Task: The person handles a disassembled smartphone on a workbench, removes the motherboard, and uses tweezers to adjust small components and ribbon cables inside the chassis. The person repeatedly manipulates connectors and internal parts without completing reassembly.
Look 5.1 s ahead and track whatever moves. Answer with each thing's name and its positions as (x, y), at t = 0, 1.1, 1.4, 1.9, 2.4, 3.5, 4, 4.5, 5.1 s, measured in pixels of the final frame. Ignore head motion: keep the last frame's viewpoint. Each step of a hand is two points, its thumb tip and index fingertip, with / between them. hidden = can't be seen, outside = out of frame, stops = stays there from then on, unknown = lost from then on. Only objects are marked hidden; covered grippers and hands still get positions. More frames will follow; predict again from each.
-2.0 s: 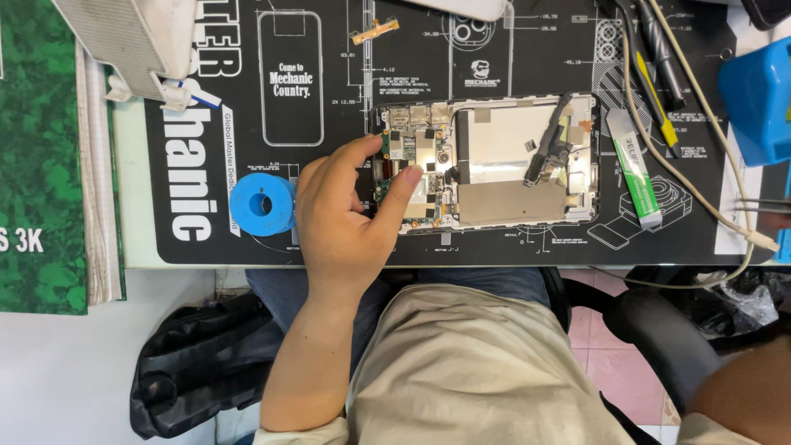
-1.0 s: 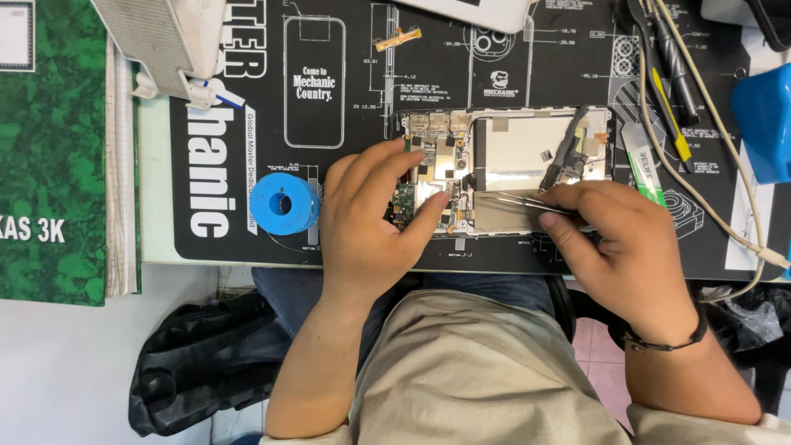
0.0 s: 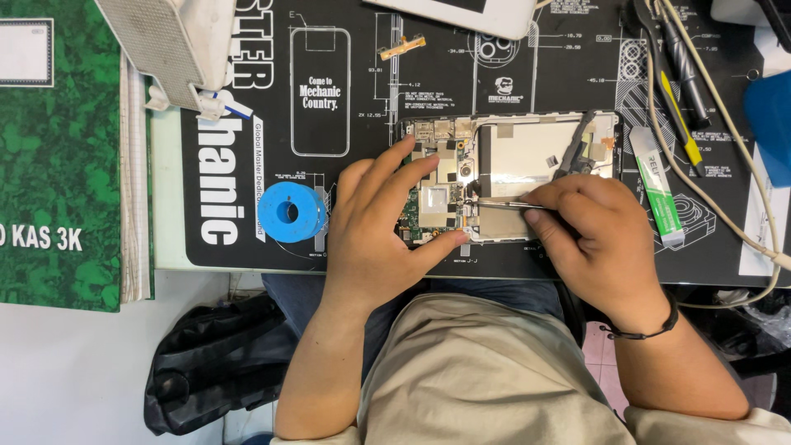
curved metal tweezers: (531, 208) (532, 208) (531, 208) (534, 208) (533, 206) (552, 151) (522, 148) (491, 111) (478, 123)
left hand: (463, 239)/(435, 161) (462, 236)/(435, 168) (460, 231)/(434, 168) (459, 229)/(435, 168) (461, 230)/(436, 167) (457, 234)/(415, 144) (454, 241)/(413, 149) (454, 255)/(414, 150) (455, 257)/(421, 154)
right hand: (531, 214)/(533, 202) (532, 213)/(534, 204) (531, 213)/(535, 202) (533, 217)/(540, 205) (531, 217)/(538, 204) (557, 168)/(562, 142) (519, 163)/(514, 137) (500, 116)/(500, 96) (487, 131)/(482, 115)

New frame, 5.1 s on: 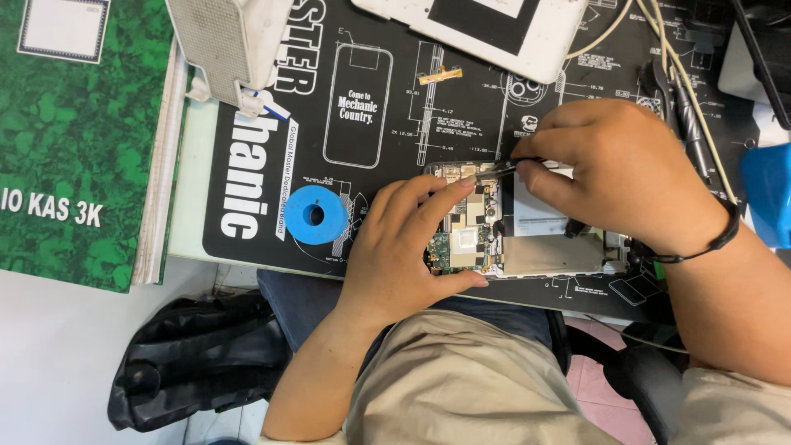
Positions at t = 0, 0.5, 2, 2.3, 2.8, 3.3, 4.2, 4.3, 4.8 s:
curved metal tweezers: (523, 164) (520, 167) (520, 196) (513, 212) (514, 213) (526, 203) (554, 190) stops
right hand: (526, 173)/(522, 158) (525, 172)/(523, 160) (524, 208)/(529, 194) (517, 228)/(529, 221) (518, 226)/(524, 213) (525, 210)/(531, 197) (556, 195)/(571, 187) stops

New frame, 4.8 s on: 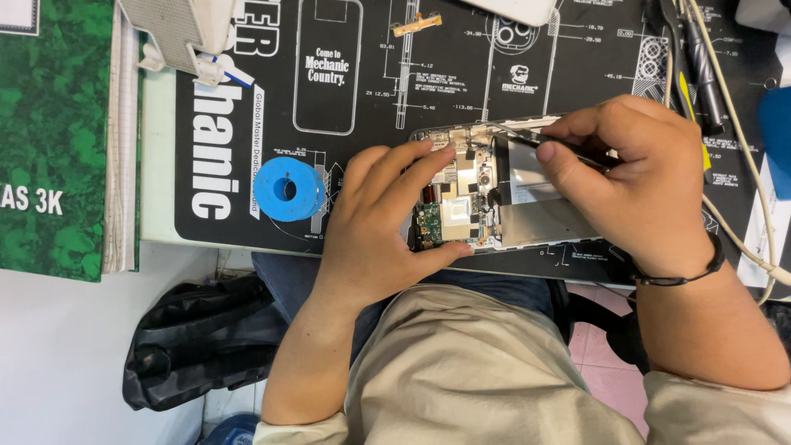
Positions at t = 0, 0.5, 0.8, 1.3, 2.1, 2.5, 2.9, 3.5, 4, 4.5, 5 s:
curved metal tweezers: (546, 141) (545, 143) (543, 144) (531, 222) (515, 236) (513, 232) (511, 235) (502, 237) (500, 232) (498, 236) (546, 195)
left hand: (465, 253)/(447, 152) (442, 272)/(424, 165) (442, 268)/(424, 167) (442, 271)/(426, 170) (455, 268)/(432, 168) (464, 269)/(425, 160) (464, 267)/(414, 151) (471, 267)/(422, 158) (472, 270)/(423, 158) (473, 266)/(426, 159) (478, 272)/(433, 158)
right hand: (545, 146)/(562, 135) (548, 146)/(560, 135) (543, 145)/(556, 133) (487, 249)/(511, 197) (480, 246)/(493, 197) (472, 249)/(491, 193) (472, 251)/(489, 197) (463, 253)/(479, 195) (456, 247)/(474, 188) (457, 251)/(476, 187) (546, 200)/(553, 195)

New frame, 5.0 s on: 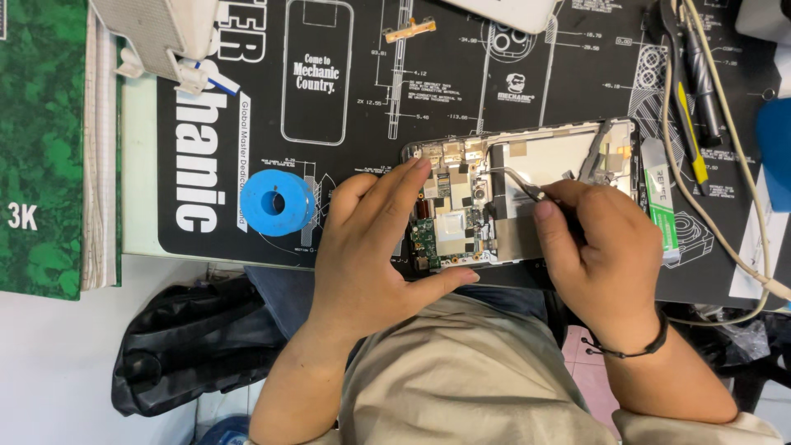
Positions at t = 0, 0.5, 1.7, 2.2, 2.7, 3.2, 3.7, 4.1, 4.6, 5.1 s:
left hand: (471, 281)/(424, 163) (464, 279)/(425, 162) (463, 280)/(429, 172) (462, 280)/(430, 169) (461, 278)/(431, 172) (462, 278)/(436, 192) (468, 273)/(434, 193) (467, 275)/(437, 194) (466, 276)/(436, 196) (471, 274)/(433, 188)
right hand: (543, 204)/(551, 199) (537, 212)/(557, 202) (526, 201)/(534, 191) (527, 203)/(537, 192) (521, 205)/(527, 194) (523, 205)/(541, 200) (523, 210)/(543, 202) (523, 213)/(541, 207) (524, 215)/(544, 215) (527, 210)/(547, 206)

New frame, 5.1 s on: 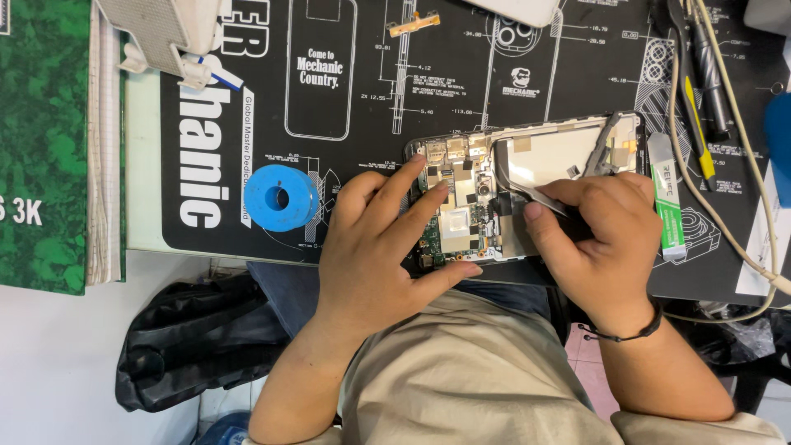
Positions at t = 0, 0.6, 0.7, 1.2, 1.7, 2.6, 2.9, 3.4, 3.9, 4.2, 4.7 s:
curved metal tweezers: (550, 203) (547, 203) (547, 203) (545, 201) (494, 227) (490, 228) (490, 228) (516, 268) (528, 273) (529, 274) (549, 274)
left hand: (475, 270)/(437, 184) (472, 258)/(412, 176) (473, 260)/(415, 180) (471, 263)/(418, 184) (432, 234)/(417, 173) (413, 196)/(408, 161) (421, 199)/(409, 161) (429, 220)/(411, 166) (439, 221)/(415, 170) (442, 222)/(419, 174) (442, 222)/(422, 175)
right hand: (532, 207)/(552, 203) (528, 207)/(547, 203) (528, 207)/(547, 203) (527, 205)/(541, 194) (463, 246)/(446, 193) (467, 246)/(441, 190) (464, 245)/(440, 191) (479, 259)/(478, 225) (488, 269)/(487, 230) (490, 268)/(495, 229) (505, 266)/(516, 230)

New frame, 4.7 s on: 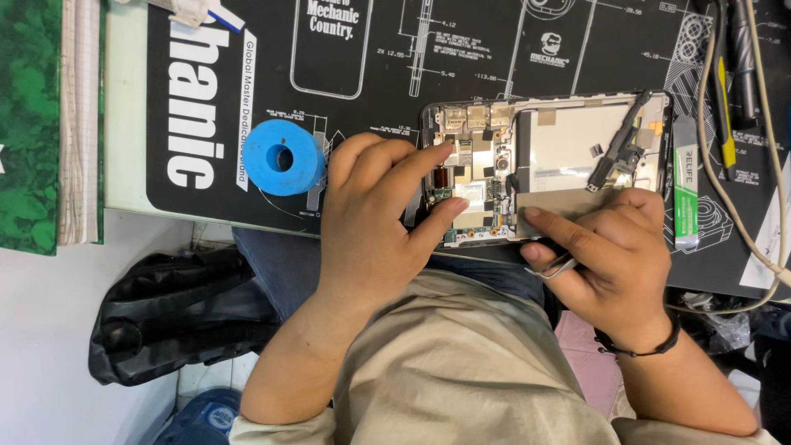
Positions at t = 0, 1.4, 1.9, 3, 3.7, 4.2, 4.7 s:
curved metal tweezers: (567, 263) (595, 82) stops
right hand: (520, 254)/(535, 215) (527, 256)/(518, 226) (518, 255)/(517, 223) (503, 261)/(507, 222) (496, 268)/(504, 224) (493, 270)/(504, 228) (491, 270)/(505, 232)

